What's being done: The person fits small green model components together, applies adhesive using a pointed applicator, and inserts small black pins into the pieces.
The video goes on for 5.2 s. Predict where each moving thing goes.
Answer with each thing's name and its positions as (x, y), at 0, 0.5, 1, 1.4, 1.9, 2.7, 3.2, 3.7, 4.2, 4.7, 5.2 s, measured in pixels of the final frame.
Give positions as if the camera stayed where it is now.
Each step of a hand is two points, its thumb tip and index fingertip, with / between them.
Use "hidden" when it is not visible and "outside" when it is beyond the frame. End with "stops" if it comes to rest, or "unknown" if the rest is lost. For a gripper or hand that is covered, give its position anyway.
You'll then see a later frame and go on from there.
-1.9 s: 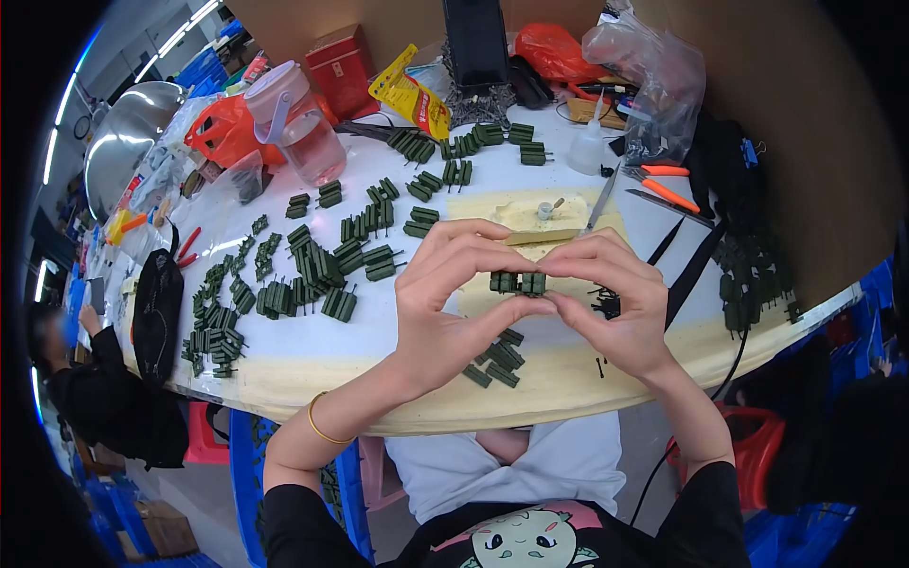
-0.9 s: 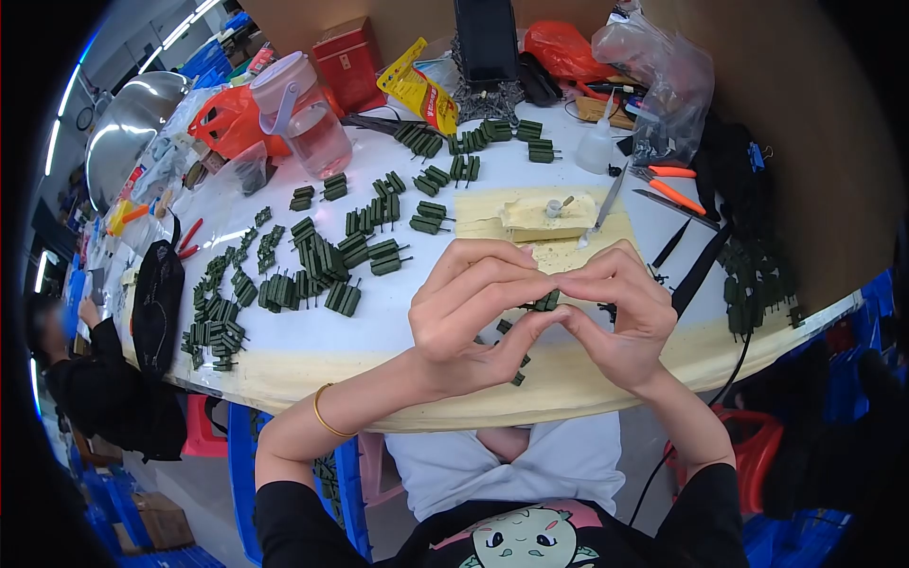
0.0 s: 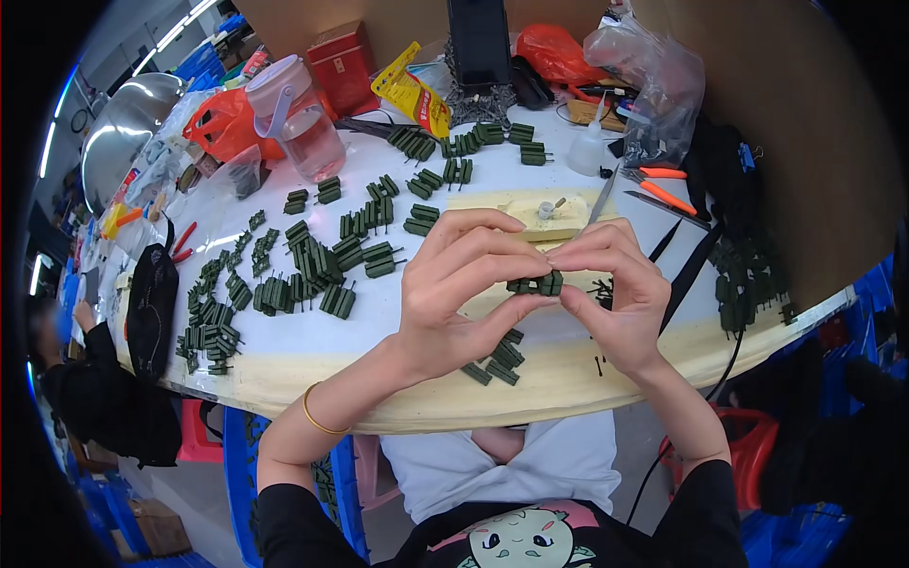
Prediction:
small green model component assembly: (535, 284) (534, 286) (528, 293) (525, 280) (506, 269) (495, 260) (493, 261) (492, 263) (482, 248) stops
thin pointed glue applicator: (558, 203) (558, 203) (558, 203) (558, 203) (555, 204) (544, 261) (522, 266) (512, 269) (555, 200) (534, 255) (584, 222)
left hand: (537, 300)/(546, 272) (534, 298)/(543, 272) (528, 305)/(540, 280) (529, 294)/(534, 265) (522, 291)/(522, 260) (500, 264)/(511, 246) unknown
right hand: (552, 294)/(550, 270) (556, 292)/(553, 270) (552, 299)/(543, 286) (550, 285)/(548, 269) (564, 209)/(563, 203) (570, 255)/(572, 240) (531, 272)/(526, 257) (540, 268)/(535, 261) (571, 198)/(571, 195) (568, 259)/(558, 248) (588, 223)/(591, 211)

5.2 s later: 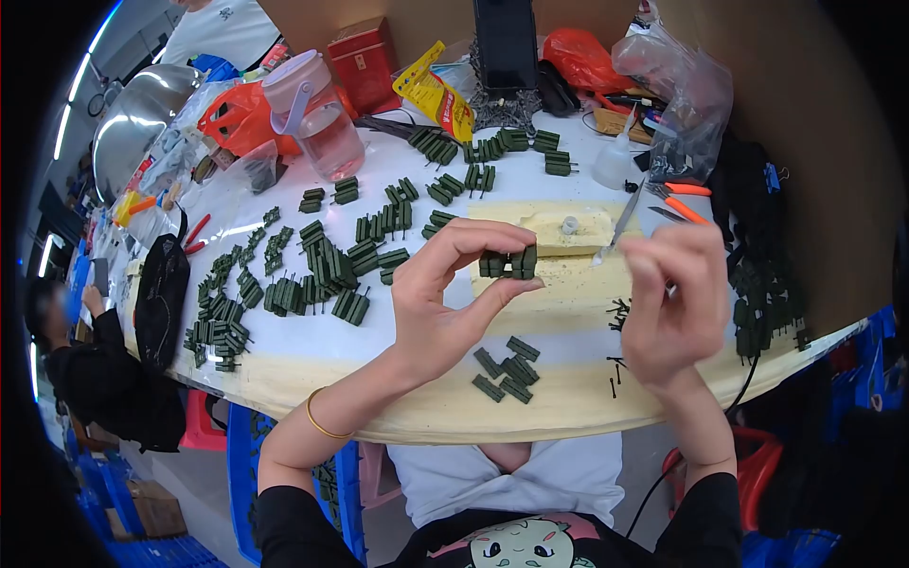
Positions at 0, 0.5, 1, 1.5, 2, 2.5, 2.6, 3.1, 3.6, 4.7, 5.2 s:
small green model component assembly: (507, 264) (506, 258) (515, 268) (528, 284) (527, 300) (529, 315) (530, 315) (528, 297) (510, 283) (510, 273) (508, 274)
thin pointed glue applicator: (614, 248) (584, 217) (584, 217) (584, 217) (584, 217) (584, 217) (584, 217) (584, 217) (576, 222) (554, 284) (607, 321)
left hand: (522, 292)/(514, 249) (522, 279)/(517, 235) (531, 286)/(518, 237) (533, 314)/(533, 259) (542, 312)/(552, 240) unknown
right hand: (617, 249)/(622, 238) (581, 231)/(571, 208) (543, 292)/(526, 252) (545, 308)/(534, 278) (553, 314)/(542, 295) (554, 321)/(549, 309) (554, 321)/(546, 310) (551, 306)/(552, 285) (580, 225)/(580, 218) (569, 290)/(570, 278) (595, 282)/(602, 276)

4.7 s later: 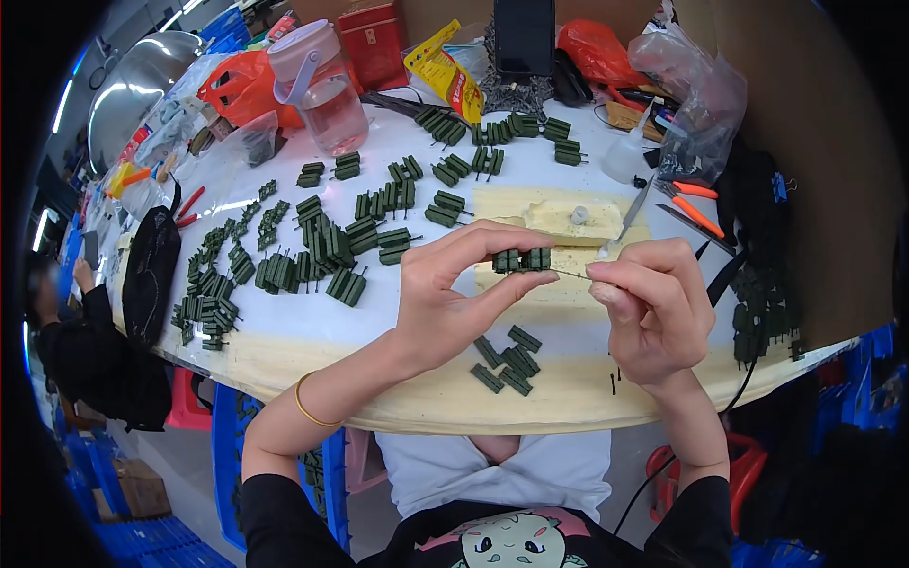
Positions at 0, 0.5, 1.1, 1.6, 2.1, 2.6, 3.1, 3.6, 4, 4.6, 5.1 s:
small green model component assembly: (521, 260) (520, 261) (518, 258) (555, 270) (574, 285) (571, 305) (569, 303) (574, 268) (568, 257) (575, 253) (570, 261)
thin pointed glue applicator: (572, 274) (625, 316) (595, 212) stops
left hand: (537, 285)/(544, 249) (535, 280)/(544, 244) (539, 284)/(541, 242) (548, 303)/(559, 251) (542, 298)/(572, 266) (542, 314)/(567, 289) (543, 311)/(561, 280) (548, 277)/(564, 243) (541, 267)/(550, 232) (554, 278)/(564, 222) (542, 283)/(560, 233)
right hand: (586, 281)/(589, 269) (613, 274)/(623, 269) (590, 237)/(586, 201) (552, 289)/(542, 247) (557, 297)/(557, 260) (552, 310)/(561, 293) (550, 308)/(561, 294) (554, 278)/(565, 260) (543, 272)/(560, 254) (563, 267)/(562, 238) (567, 271)/(565, 244)

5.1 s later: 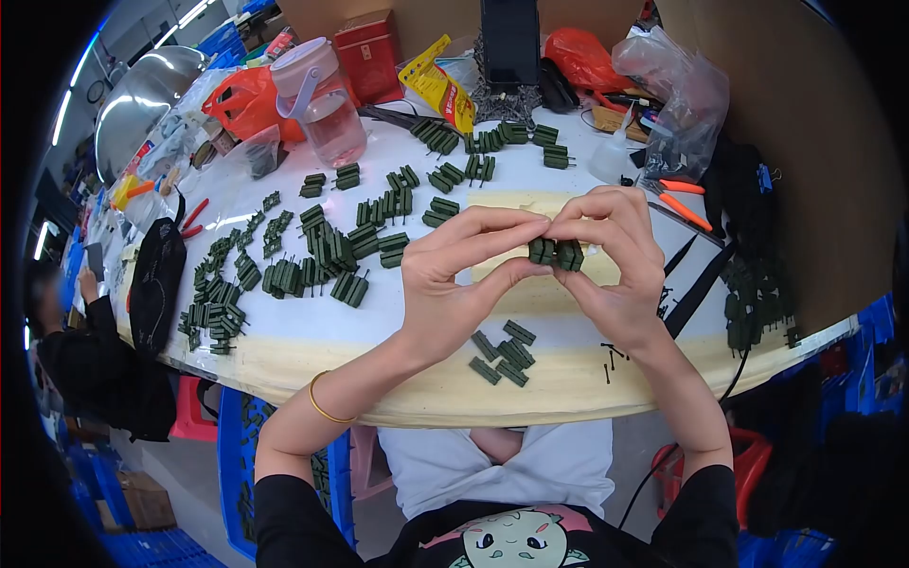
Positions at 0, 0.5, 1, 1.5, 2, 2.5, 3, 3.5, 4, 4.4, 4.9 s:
small green model component assembly: (555, 253) (547, 242) (544, 239) (546, 263) (543, 282) (536, 261) (530, 266) (530, 269) (532, 266) (531, 257) (525, 227)
left hand: (531, 275)/(544, 227) (526, 264)/(532, 223) (520, 264)/(528, 220) (533, 284)/(545, 243) (530, 298)/(547, 266) (527, 283)/(536, 242) (535, 285)/(539, 254) (532, 286)/(539, 260) (534, 282)/(540, 257) (528, 268)/(540, 241) (503, 244)/(519, 210)
right hand: (554, 264)/(548, 236) (556, 255)/(556, 225) (558, 256)/(559, 223) (557, 280)/(554, 257) (554, 296)/(560, 282) (552, 278)/(545, 258) (550, 278)/(547, 254) (557, 278)/(547, 255) (552, 276)/(545, 252) (552, 266)/(547, 242) (549, 246)/(551, 206)

